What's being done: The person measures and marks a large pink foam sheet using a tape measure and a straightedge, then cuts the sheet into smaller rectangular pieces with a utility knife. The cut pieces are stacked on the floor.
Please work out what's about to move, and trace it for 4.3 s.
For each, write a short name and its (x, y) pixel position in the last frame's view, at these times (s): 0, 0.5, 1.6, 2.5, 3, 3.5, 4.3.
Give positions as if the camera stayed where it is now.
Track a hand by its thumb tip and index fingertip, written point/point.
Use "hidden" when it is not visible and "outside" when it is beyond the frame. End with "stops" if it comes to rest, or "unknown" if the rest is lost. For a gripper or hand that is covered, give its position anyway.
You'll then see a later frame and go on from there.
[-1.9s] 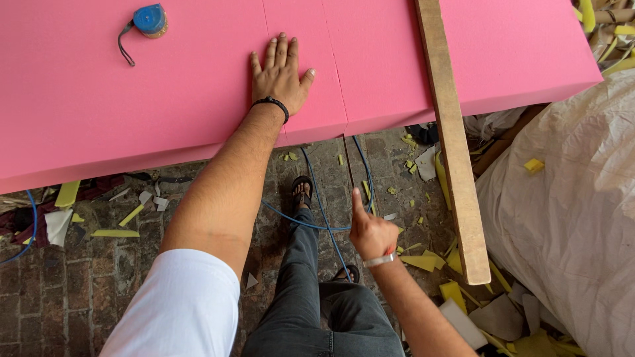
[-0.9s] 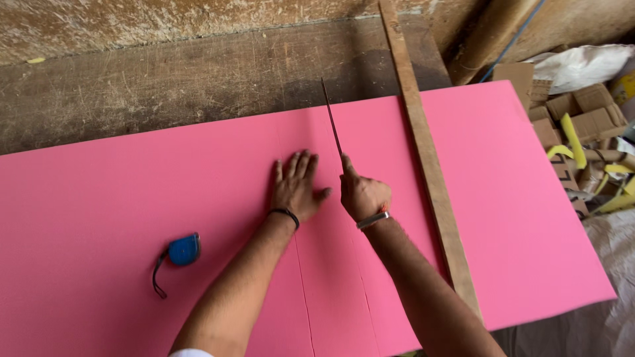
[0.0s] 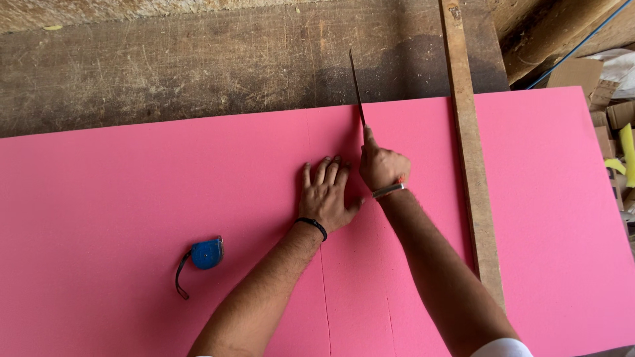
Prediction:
long flat steel blade: (358, 95) (361, 127) hidden outside (384, 207) (366, 113) (359, 103)
left hand: (360, 200)/(343, 162) (359, 198)/(344, 159) (361, 270)/(346, 233) (361, 264)/(345, 228) (354, 216)/(343, 178) (351, 227)/(338, 186) (351, 224)/(339, 184)
right hand: (363, 149)/(369, 125) (361, 177)/(366, 146) (380, 282)/(380, 253) outside (385, 265)/(404, 237) (364, 169)/(376, 144) (366, 158)/(372, 133)

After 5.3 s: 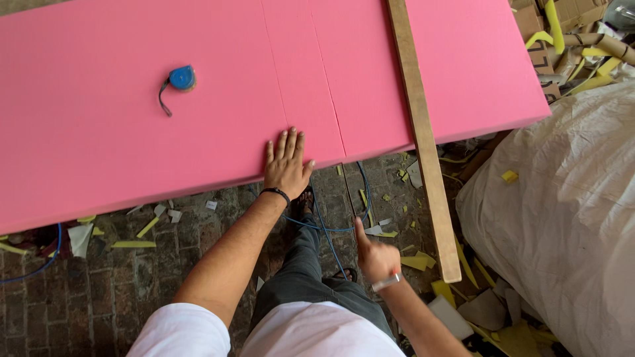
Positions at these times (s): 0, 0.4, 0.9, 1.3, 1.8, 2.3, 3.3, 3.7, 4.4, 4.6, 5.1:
long flat steel blade: (350, 196) (328, 157) (222, 87) stops
square pink foam piece: (429, 55) (429, 55) (429, 55) (420, 38) (487, 0) outside outside outside outside outside outside
left hand: (314, 159)/(300, 130) (316, 175)/(317, 171) (288, 137)/(265, 108) (320, 165)/(319, 133) (308, 166)/(314, 135) (313, 162)/(316, 129) outside outside outside outside outside
right hand: (365, 249)/(360, 218) (333, 222)/(351, 187) (462, 145)/(470, 158) (466, 94)/(447, 102) (549, 65)/(569, 74) outside outside outside outside outside outside

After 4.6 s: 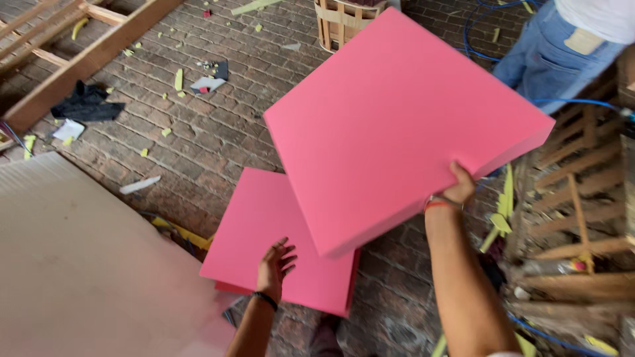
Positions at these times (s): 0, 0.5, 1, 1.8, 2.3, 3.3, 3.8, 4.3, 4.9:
square pink foam piece: (397, 129) (361, 121) stops
left hand: (280, 247)/(286, 239) (333, 233)/(339, 241) (492, 342)/(490, 343) outside outside outside outside outside outside
right hand: (456, 160)/(457, 143) (401, 217)/(413, 218) outside outside outside outside outside outside outside

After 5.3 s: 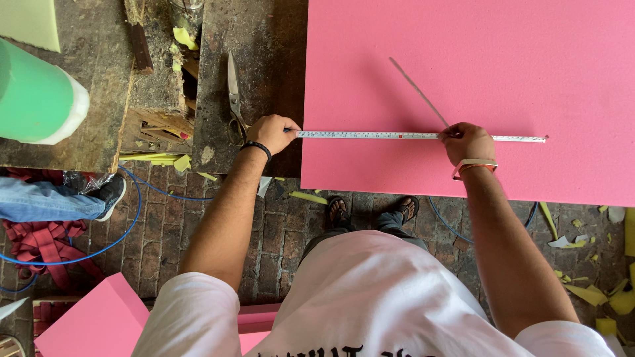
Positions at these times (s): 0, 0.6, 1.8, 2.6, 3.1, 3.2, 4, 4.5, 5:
blue tape measure: (288, 130) (288, 131) (284, 139) (285, 141) (285, 141) (285, 141) (288, 138) (285, 120) (292, 15)
long flat steel blade: (423, 97) (439, 107) (558, 195) (556, 198) (610, 189) (604, 149) (555, 104) (538, 102) outside
left hand: (297, 134)/(299, 134) (296, 135)/(299, 135) (290, 144)/(291, 143) (291, 146)/(291, 144) (291, 147)/(290, 146) (290, 147)/(289, 146) (294, 142)/(294, 138) (294, 124)/(295, 122) (300, 29)/(301, 30)
right hand: (440, 137)/(443, 137) (443, 151)/(443, 150) (552, 234)/(554, 223) (557, 237)/(561, 227) (572, 230)/(584, 232) (559, 189)/(569, 189) (537, 141)/(546, 134) (539, 138)/(548, 132) (546, 31)/(551, 27)

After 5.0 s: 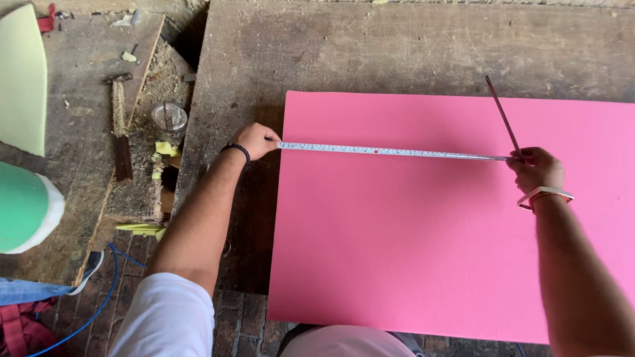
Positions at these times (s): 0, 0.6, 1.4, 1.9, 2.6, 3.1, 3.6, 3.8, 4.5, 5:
blue tape measure: (269, 141) (269, 139) (267, 142) (267, 142) (269, 159) (387, 220) stops
long flat steel blade: (505, 121) (500, 199) (511, 197) (509, 192) (535, 233) (616, 347) outside outside outside (494, 266)
long wooden straightedge: outside outside outside outside outside outside outside outside outside (574, 233)
left hand: (279, 145)/(280, 143) (276, 146)/(278, 146) (273, 149)/(274, 149) (274, 149)/(273, 149) (280, 160)/(280, 157) (387, 216)/(386, 195) (552, 247)/(547, 212) (564, 254)/(554, 215) (553, 248)/(549, 210) (440, 183)/(425, 155)
right hand: (506, 158)/(510, 154) (494, 218)/(494, 211) (514, 231)/(519, 220) (514, 229)/(515, 224) (534, 272)/(538, 262) outside outside outside outside (501, 299)/(520, 299)

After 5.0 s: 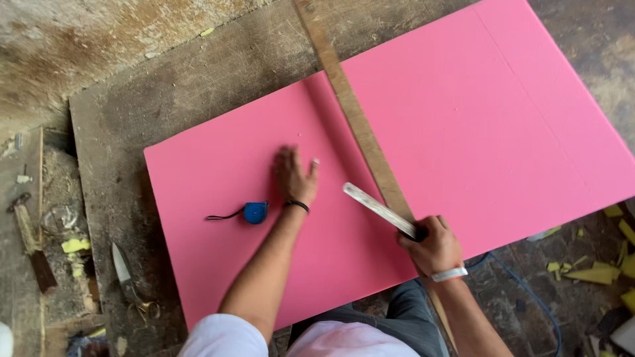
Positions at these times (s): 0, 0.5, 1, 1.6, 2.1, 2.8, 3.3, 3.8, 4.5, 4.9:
long flat steel blade: (382, 210) (371, 218) (361, 229) (371, 252) (367, 253) (402, 243) (389, 161) stops
long wooden straightedge: (375, 159) (347, 159) (344, 168) (348, 186) (348, 193) (348, 199) (346, 178) (344, 180) stops
left hand: (316, 158)/(292, 140) (370, 181)/(338, 148) (363, 175)/(337, 141) (361, 178)/(337, 142) (358, 177)/(334, 143) (360, 177)/(337, 143) (364, 177)/(339, 143) (350, 153)/(325, 125) stops
right hand: (396, 237)/(416, 229) (380, 258)/(402, 229) (378, 266)/(393, 238) (389, 293)/(404, 264) (386, 296)/(400, 267) (411, 288)/(418, 265) (398, 209)/(398, 205) (398, 210)/(402, 209) stops

